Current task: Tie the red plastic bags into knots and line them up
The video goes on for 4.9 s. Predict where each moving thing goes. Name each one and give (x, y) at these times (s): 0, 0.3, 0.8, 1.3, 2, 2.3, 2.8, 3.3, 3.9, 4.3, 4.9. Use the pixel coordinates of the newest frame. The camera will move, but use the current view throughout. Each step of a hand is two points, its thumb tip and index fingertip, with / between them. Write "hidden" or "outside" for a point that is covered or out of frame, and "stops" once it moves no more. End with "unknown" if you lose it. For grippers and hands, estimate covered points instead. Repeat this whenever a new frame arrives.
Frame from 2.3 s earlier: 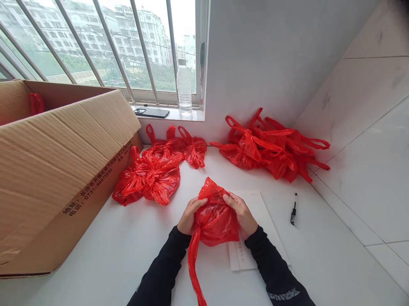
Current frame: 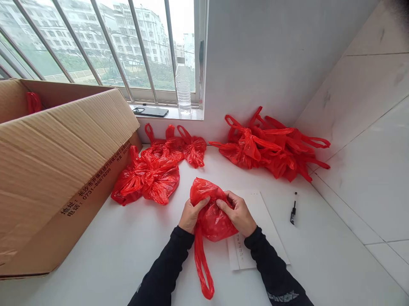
knotted red plastic bag: (212, 212) (213, 208) (212, 204) (213, 202) (212, 203) (213, 202) (209, 205) (213, 201) (207, 195) (205, 195) (205, 201)
left hand: (210, 197)/(212, 192) (213, 201)/(213, 191) (216, 207)/(215, 192) (214, 206)/(214, 192) (214, 204)/(214, 191) (214, 205)/(213, 192) (201, 190)/(204, 189) (213, 200)/(213, 189) (206, 196)/(205, 186) (205, 196)/(203, 186) (195, 202)/(198, 197)
right hand: (219, 200)/(216, 200) (223, 197)/(218, 190) (222, 197)/(219, 190) (222, 198)/(223, 187) (223, 199)/(221, 192) (219, 204)/(221, 192) (216, 210)/(215, 198) (227, 196)/(224, 183) (223, 198)/(223, 186) (223, 197)/(222, 185) (226, 196)/(226, 192)

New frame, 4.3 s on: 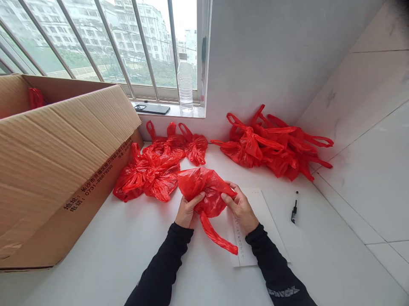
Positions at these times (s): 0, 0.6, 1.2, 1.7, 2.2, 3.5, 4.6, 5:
knotted red plastic bag: (206, 192) (207, 198) (207, 201) (210, 199) (212, 201) (217, 213) (202, 181) (201, 169)
left hand: (206, 193)/(204, 183) (196, 199)/(199, 195) (193, 208)/(198, 202) (204, 193)/(204, 186) (206, 191)/(205, 188) (210, 193)/(214, 192) (186, 168)/(185, 164) (184, 163)/(180, 156)
right hand: (224, 194)/(223, 182) (228, 194)/(227, 190) (227, 196)/(227, 194) (225, 195)/(225, 193) (229, 190)/(222, 188) (230, 190)/(226, 191) (235, 186)/(231, 177) (245, 180)/(239, 178)

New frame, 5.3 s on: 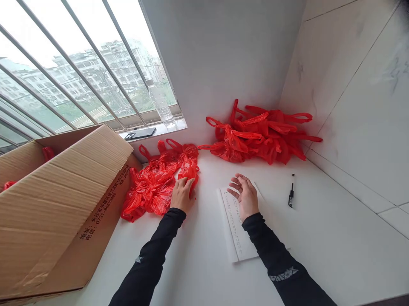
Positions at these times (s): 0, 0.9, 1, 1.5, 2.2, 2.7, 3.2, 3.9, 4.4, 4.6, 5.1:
knotted red plastic bag: (187, 176) (187, 175) (186, 175) (183, 175) (183, 178) (180, 183) stops
knotted red plastic bag: (226, 151) (226, 151) (226, 151) (226, 151) (226, 151) (226, 151) (220, 156) (207, 165) (200, 201) (206, 210) (207, 210)
left hand: (193, 189)/(195, 179) (193, 186)/(191, 176) (193, 185)/(191, 175) (194, 181)/(191, 172) (193, 170)/(190, 162) (218, 164)/(218, 153) (216, 159)/(215, 159) (196, 163)/(198, 162) (192, 196)/(197, 190) (204, 205)/(204, 201) (205, 203)/(206, 199)
right hand: (240, 177)/(236, 176) (239, 178)/(235, 178) (239, 178)/(235, 178) (236, 180)/(233, 179) (231, 181)/(229, 181) (232, 179)/(229, 180) (232, 179)/(229, 180) (232, 179)/(229, 180) (221, 185)/(218, 183) (213, 193)/(212, 193) (212, 195)/(213, 194)

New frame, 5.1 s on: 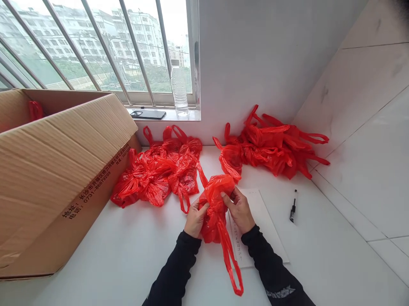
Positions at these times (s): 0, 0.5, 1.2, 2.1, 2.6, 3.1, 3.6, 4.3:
knotted red plastic bag: (215, 208) (221, 204) (213, 197) (212, 196) (212, 201) (218, 213) (220, 214) (216, 205)
left hand: (213, 201)/(212, 196) (219, 202)/(218, 196) (208, 197)/(207, 192) (208, 200)/(206, 193) (213, 201)/(209, 194) (221, 208)/(220, 201) (222, 208)/(221, 203) (212, 198)/(208, 188)
right hand: (223, 193)/(221, 193) (227, 190)/(228, 193) (223, 193)/(218, 194) (221, 196)/(222, 195) (219, 198)/(219, 195) (224, 195)/(223, 188) (224, 195)/(222, 190) (215, 201)/(224, 179)

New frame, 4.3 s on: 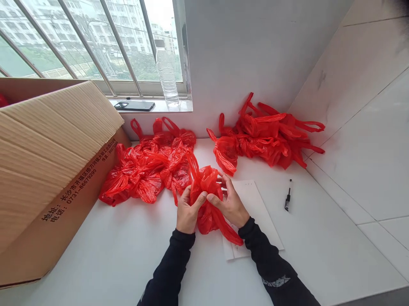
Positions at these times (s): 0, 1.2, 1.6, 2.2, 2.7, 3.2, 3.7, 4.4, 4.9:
knotted red plastic bag: (208, 201) (217, 190) (215, 189) (216, 182) (217, 181) (218, 180) (215, 182) (212, 182) (215, 187)
left hand: (206, 193)/(201, 183) (213, 199)/(211, 189) (209, 195)/(208, 187) (209, 195)/(204, 184) (206, 194)/(202, 183) (214, 198)/(204, 182) (213, 200)/(206, 185) (208, 197)/(201, 184) (206, 193)/(206, 188)
right hand: (208, 196)/(217, 173) (221, 186)/(221, 177) (219, 189)/(218, 185) (218, 188)/(220, 179) (222, 186)/(221, 178) (223, 186)/(223, 179) (220, 188)/(220, 180) (216, 191)/(216, 179) (219, 195)/(217, 188)

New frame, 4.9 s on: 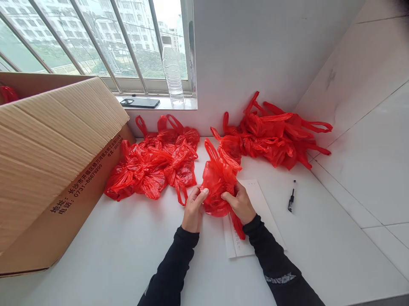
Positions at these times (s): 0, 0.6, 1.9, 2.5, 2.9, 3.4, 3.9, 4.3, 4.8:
knotted red plastic bag: (219, 184) (213, 189) (209, 185) (208, 185) (206, 184) (206, 185) (202, 181) (201, 182) (205, 186)
left hand: (210, 190)/(209, 186) (211, 192)/(208, 184) (206, 189)/(205, 185) (213, 196)/(205, 182) (211, 195)/(201, 180) (202, 186)/(197, 177) (203, 189)/(195, 176) (204, 192)/(196, 180) (190, 183)/(189, 174)
right hand: (223, 192)/(221, 186) (219, 191)/(218, 181) (220, 186)/(221, 182) (221, 191)/(222, 181) (217, 191)/(225, 173) (218, 191)/(222, 176) (214, 195)/(215, 184) (214, 196)/(215, 190) (226, 182)/(221, 182)

